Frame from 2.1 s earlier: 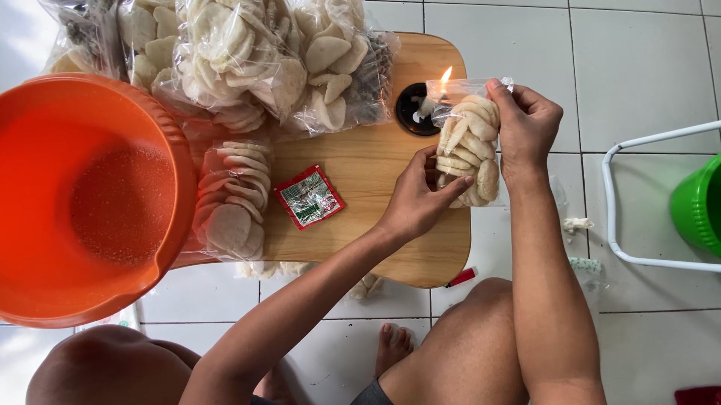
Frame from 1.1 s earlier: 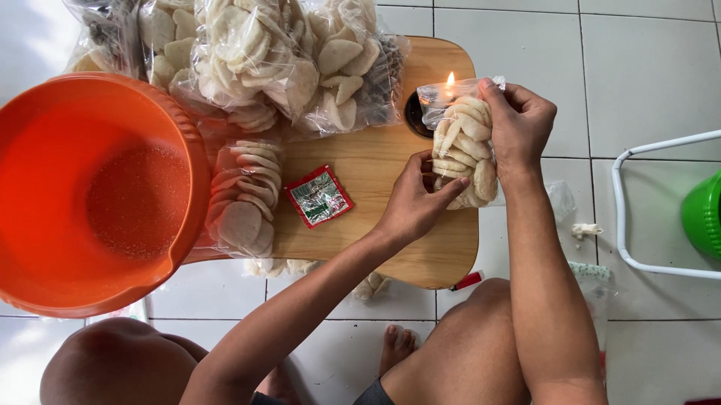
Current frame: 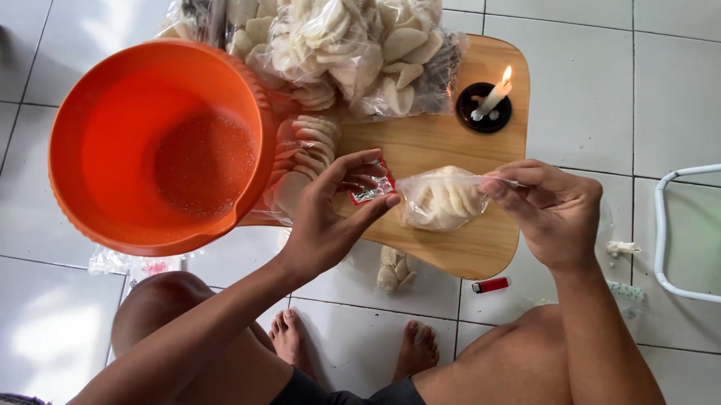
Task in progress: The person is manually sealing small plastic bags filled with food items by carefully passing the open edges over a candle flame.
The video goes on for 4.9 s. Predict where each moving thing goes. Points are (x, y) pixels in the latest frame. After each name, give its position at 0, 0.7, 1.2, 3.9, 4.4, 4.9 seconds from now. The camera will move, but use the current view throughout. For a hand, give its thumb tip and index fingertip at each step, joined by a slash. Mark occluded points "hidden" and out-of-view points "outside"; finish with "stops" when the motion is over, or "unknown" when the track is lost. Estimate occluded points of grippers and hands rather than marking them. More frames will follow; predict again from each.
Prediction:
small clear bag of crackers: (444, 198) (414, 208) (405, 207) hidden hidden hidden
small clear bag of crackers: (394, 269) (394, 269) (394, 269) (394, 269) (390, 264) (371, 260)
left hand: (396, 199)/(380, 153) (412, 241)/(353, 122) (402, 204)/(358, 127) (392, 371)/(413, 366) (356, 343)/(361, 322) (346, 331)/(340, 304)
right hand: (488, 188)/(491, 183) (441, 206)/(445, 201) (431, 217)/(441, 175) (270, 63)/(290, 84) (379, 258)/(429, 246) (352, 273)/(391, 238)

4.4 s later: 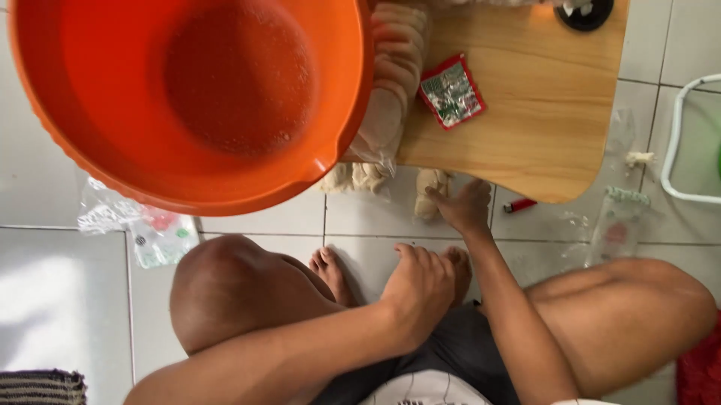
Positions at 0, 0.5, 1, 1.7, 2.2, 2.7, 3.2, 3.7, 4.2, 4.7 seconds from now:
small clear bag of crackers: (430, 194) (424, 193) (539, 242) (616, 127) (592, 132) (592, 133) (589, 146) (590, 148) (574, 146) (674, 117)
left hand: (435, 281)/(433, 259) (435, 272)/(426, 246) (568, 214)/(555, 200) (666, 54)/(719, 13) (658, 71)/(684, 34) (634, 98)/(670, 96) (647, 114)/(642, 139) (525, 138)/(656, 126) (584, 65)/(596, 96) outside
right hand: (427, 189)/(476, 173) (414, 209)/(451, 167) (498, 271)/(625, 192) (690, 168)/outside (628, 157)/(674, 129) (689, 138)/(687, 152) (656, 166)/(657, 179) (666, 167)/(661, 179) (679, 172)/(687, 158) outside

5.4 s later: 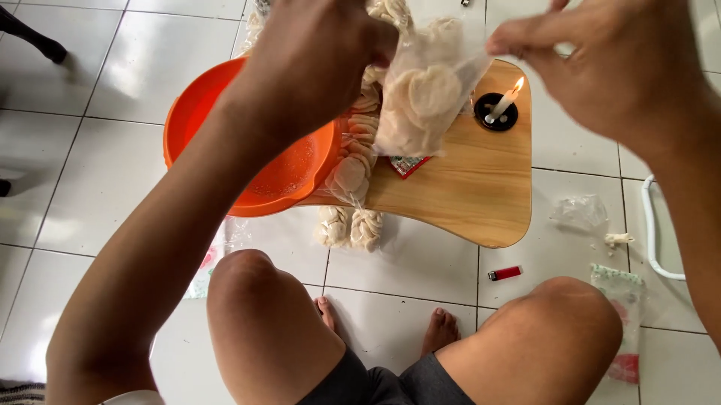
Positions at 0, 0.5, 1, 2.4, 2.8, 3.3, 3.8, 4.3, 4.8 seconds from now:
small clear bag of crackers: (421, 99) (419, 72) (402, 70) (415, 134) (411, 138) (427, 162) (454, 156) (444, 164) (449, 158)
left hand: (360, 58)/(377, 67) (322, 38)/(352, 39) (323, 39)/(355, 35) (392, 81)/(392, 90) (390, 118)/(387, 116) (390, 115)/(403, 121) (447, 196)/(435, 99) (448, 204)/(447, 139) (445, 191)/(439, 140)

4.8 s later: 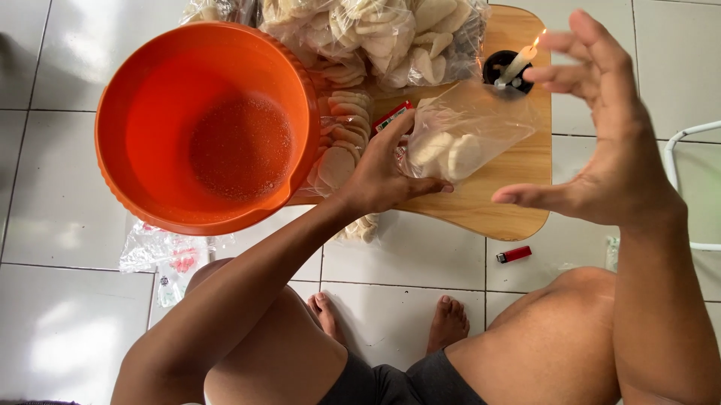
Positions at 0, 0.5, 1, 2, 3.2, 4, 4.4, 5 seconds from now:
small clear bag of crackers: (456, 143) (458, 143) (448, 160) (453, 146) (449, 150) (446, 161) (453, 157) (453, 148)
left hand: (453, 186)/(443, 119) (450, 174)/(451, 107) (451, 161)/(447, 141) (431, 117)/(446, 109) (450, 147)/(451, 116) (434, 133)/(447, 124) (423, 124)/(440, 137) (408, 119)/(423, 137)
right hand: (499, 206)/(569, 29) (458, 188)/(471, 85) (461, 156)/(453, 125) (501, 133)/(504, 123) (472, 155)/(485, 114) (480, 148)/(488, 134) (507, 144)/(507, 141) (546, 128)/(525, 136)

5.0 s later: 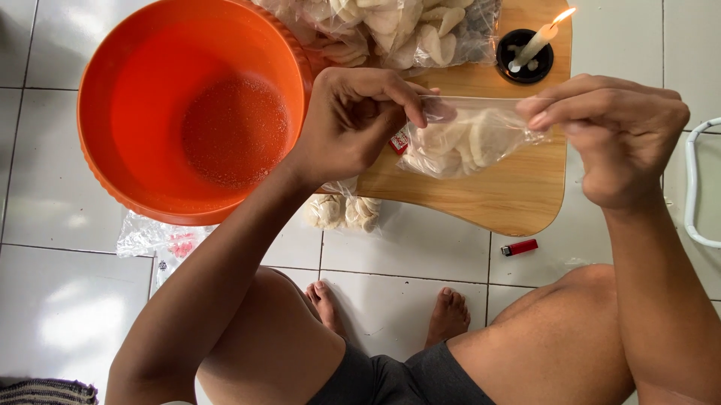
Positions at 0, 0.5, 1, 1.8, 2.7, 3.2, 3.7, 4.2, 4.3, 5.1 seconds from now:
small clear bag of crackers: (460, 138) (459, 133) (437, 128) (451, 140) (452, 166) (450, 153) (454, 166) (456, 145) (455, 146) (448, 137)
left hand: (410, 105)/(425, 126) (438, 110)/(436, 94) (448, 123)/(436, 63) (439, 114)/(442, 105) (441, 134)/(449, 119) (437, 129)/(442, 115) (432, 127)/(438, 114) (417, 123)/(433, 128) (407, 119)/(430, 128) (438, 129)/(445, 92)
right hand: (566, 117)/(541, 126) (522, 108)/(543, 94) (482, 118)/(486, 114) (482, 136)/(485, 97) (488, 126)/(494, 113) (493, 124)/(489, 113) (506, 134)/(512, 117) (516, 121)/(521, 117) (519, 116)/(525, 116) (483, 135)/(494, 80)

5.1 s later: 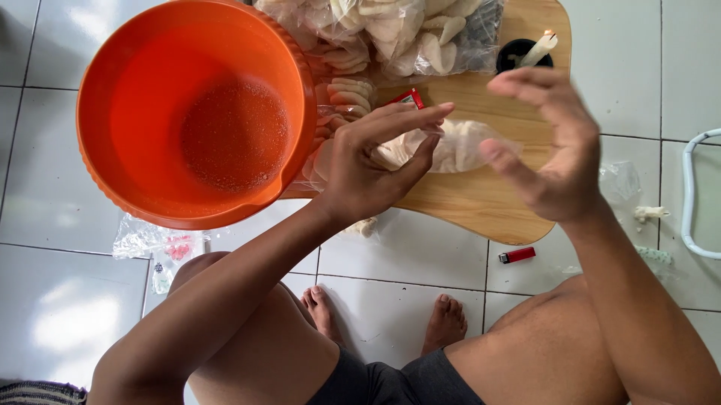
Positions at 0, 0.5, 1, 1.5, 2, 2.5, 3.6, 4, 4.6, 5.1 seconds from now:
small clear bag of crackers: (448, 147) (445, 150) (455, 146) (455, 144) (457, 157) (453, 148) (463, 174) (452, 158) (457, 173) (468, 167)
left hand: (438, 139)/(446, 103) (445, 147)/(456, 137) (439, 138)/(440, 141) (446, 130)/(446, 127) (460, 156)/(457, 149) (426, 138)/(435, 151) (460, 181)/(458, 179) (444, 158)/(435, 161) (452, 179)/(454, 177) (441, 167)/(424, 163)
right hand: (482, 146)/(495, 91) (456, 148)/(460, 144) (488, 137)/(504, 128) (512, 129)/(525, 111) (466, 148)/(465, 147) (489, 149)/(512, 136) (474, 176)/(481, 178) (486, 154)/(511, 149) (473, 174)/(480, 170) (501, 155)/(510, 157)

